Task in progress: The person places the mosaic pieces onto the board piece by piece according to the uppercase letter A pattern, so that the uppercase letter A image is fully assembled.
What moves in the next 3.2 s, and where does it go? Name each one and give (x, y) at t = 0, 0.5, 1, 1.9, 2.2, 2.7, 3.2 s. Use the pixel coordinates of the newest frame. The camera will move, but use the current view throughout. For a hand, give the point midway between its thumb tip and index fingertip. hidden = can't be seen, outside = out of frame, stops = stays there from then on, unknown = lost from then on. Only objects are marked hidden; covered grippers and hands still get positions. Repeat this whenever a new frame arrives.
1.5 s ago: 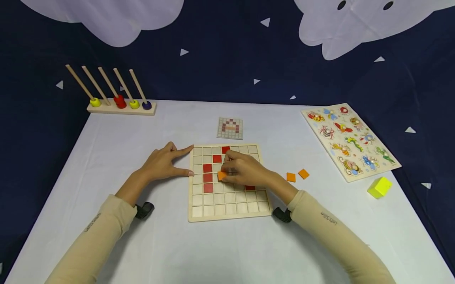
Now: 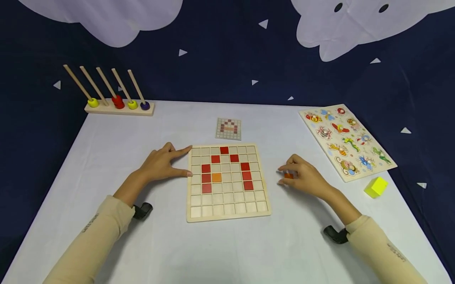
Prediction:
orange square mosaic tile: (289, 176) (288, 179) (266, 173) (226, 176) stops
right hand: (279, 178) (288, 181) (265, 177) (225, 178) (225, 180) (242, 174) (300, 174)

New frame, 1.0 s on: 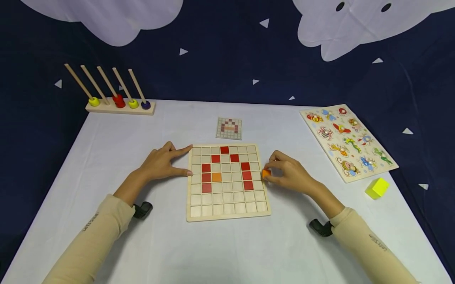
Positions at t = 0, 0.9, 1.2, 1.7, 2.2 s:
orange square mosaic tile: (266, 174) (226, 176) stops
right hand: (265, 177) (225, 178) (225, 180) (242, 174) (301, 174)

